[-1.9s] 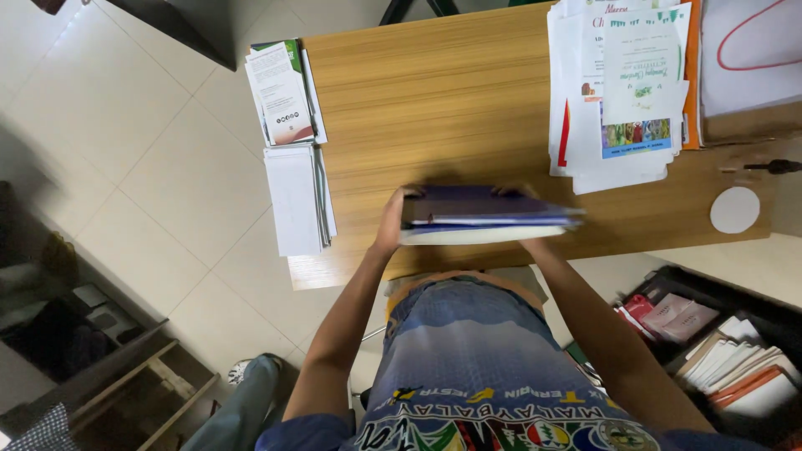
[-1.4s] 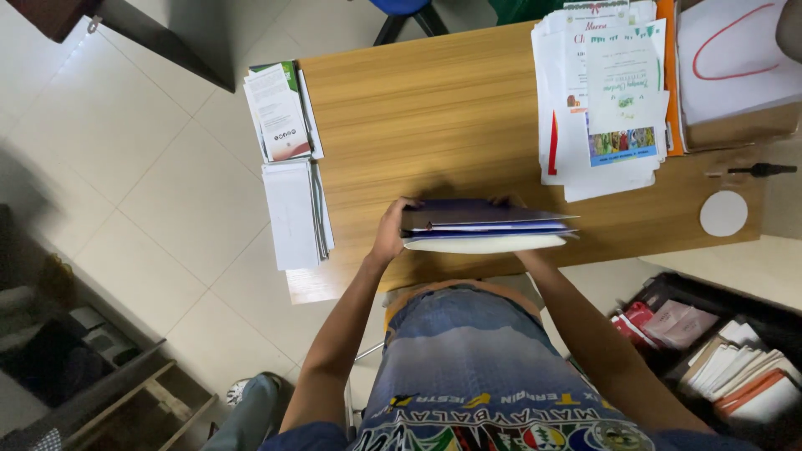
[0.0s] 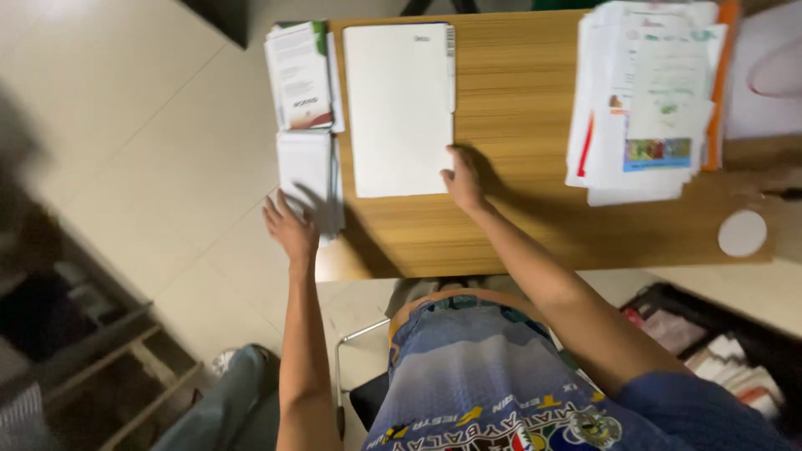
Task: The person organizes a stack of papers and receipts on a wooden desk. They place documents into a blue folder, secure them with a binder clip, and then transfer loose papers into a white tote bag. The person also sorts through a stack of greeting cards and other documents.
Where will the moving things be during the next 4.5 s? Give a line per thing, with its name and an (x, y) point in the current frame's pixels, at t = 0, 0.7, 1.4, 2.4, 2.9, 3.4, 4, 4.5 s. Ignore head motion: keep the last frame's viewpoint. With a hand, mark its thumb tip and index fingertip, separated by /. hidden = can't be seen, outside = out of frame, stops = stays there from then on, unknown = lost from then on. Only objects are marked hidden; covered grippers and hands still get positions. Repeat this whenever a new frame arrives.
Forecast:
stack of white and blue folders: (400, 110) (456, 78) stops
pale green greeting card: (670, 81) (670, 81) (670, 81) (659, 46) (600, 194) (599, 202) (622, 208) (568, 190)
left hand: (310, 209)/(282, 190) (559, 200)/(572, 190) (587, 200)/(587, 175) (580, 194)/(574, 174) (592, 174)/(605, 180) (640, 178)/(631, 152) (662, 210)/(652, 192) (581, 203)/(573, 204)
right hand: (444, 169)/(452, 145) (569, 240)/(570, 225) (707, 114)/(740, 84) (706, 84)/(713, 69) (727, 237)/(718, 229) (707, 206)/(708, 197) (708, 163)/(707, 153) (696, 70)/(740, 54)

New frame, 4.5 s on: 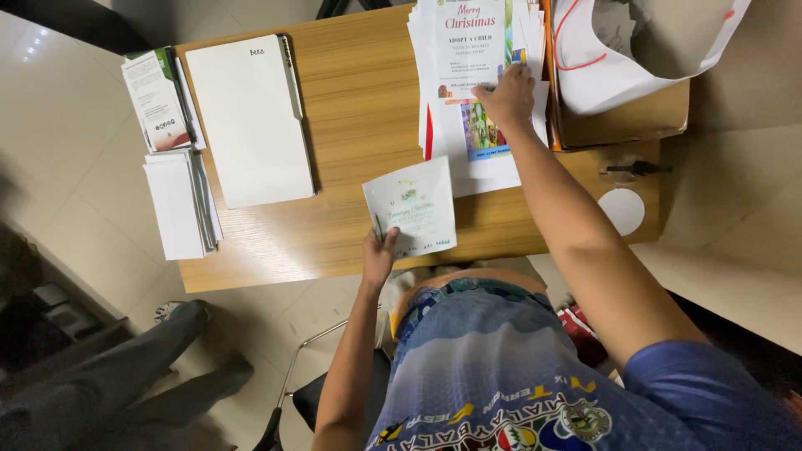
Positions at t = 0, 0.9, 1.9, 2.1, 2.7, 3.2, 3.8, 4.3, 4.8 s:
pale green greeting card: (411, 208) (393, 200) (396, 221) (370, 243) hidden hidden hidden hidden hidden
Merry Christmas card with printed text on back: (474, 48) (467, 51) (455, 175) (416, 206) (388, 220) stops
colorful card with blue seal on back: (486, 125) (486, 125) (486, 125) (486, 125) (486, 125) (486, 125) (486, 136) (514, 157) (447, 235)
left hand: (395, 229)/(392, 230) (387, 239)/(364, 198) (410, 229)/(406, 206) (402, 217)/(405, 204) (386, 224)/(359, 206) (403, 245)/(375, 212) (398, 243)/(378, 212) (408, 238)/(387, 208) (426, 234)/(427, 225)
right hand: (474, 91)/(510, 71) (440, 99)/(461, 70) (495, 191)/(501, 177) (477, 219)/(477, 202) (460, 160)/(466, 141) (460, 97)/(506, 58) (489, 137)/(529, 112) (508, 173)/(522, 152) (473, 239)/(486, 214)

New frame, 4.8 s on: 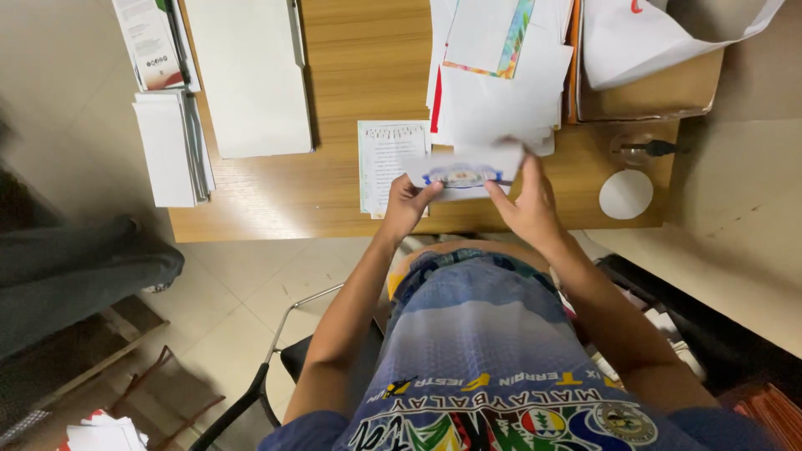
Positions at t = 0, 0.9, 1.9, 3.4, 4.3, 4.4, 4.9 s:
colorful card with blue seal on back: (464, 173) (391, 154) stops
tropical-print card with white slip: (486, 31) (486, 31) (499, 6) (446, 114) (435, 161) (434, 161) (448, 148)
left hand: (437, 181)/(439, 171) (377, 188)/(358, 160) (409, 182)/(391, 153) (426, 138)/(444, 130) (396, 160)/(417, 152) (400, 163)/(418, 154) (420, 187)/(429, 167)
right hand: (491, 180)/(508, 152) (462, 114)/(464, 106) (525, 19)/(514, 20) (448, 193)/(444, 164) (459, 196)/(469, 195) (458, 197)/(463, 192) (480, 174)/(458, 162)

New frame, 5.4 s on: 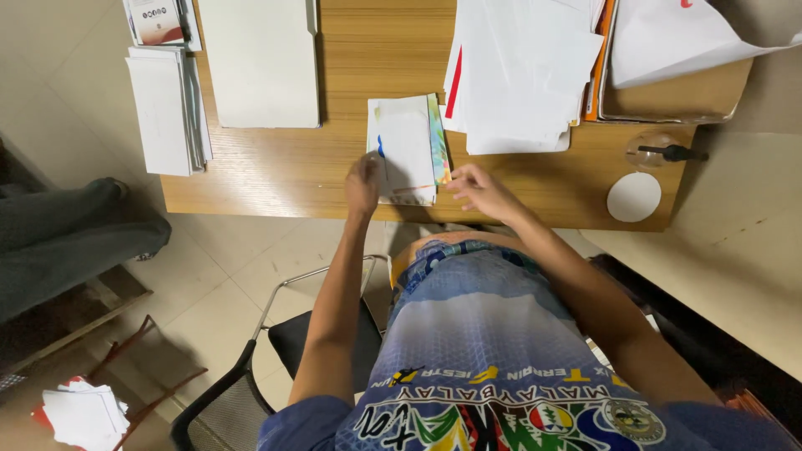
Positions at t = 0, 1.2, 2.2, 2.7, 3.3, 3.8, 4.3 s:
tropical-print card with white slip: (410, 144) (403, 166) (418, 177) (428, 182) (437, 189) (428, 166) (366, 143)
left hand: (372, 174)/(372, 152) (393, 172)/(377, 169) (401, 178)/(394, 175) (405, 189)/(407, 180) (414, 192)/(419, 183) (409, 185)/(410, 178) (351, 175)/(338, 160)
right hand: (460, 180)/(453, 174) (430, 177)/(434, 172) (447, 174)/(445, 166) (464, 181)/(456, 170) (469, 185)/(473, 184) (467, 183)/(469, 182) (532, 98)/(562, 73)

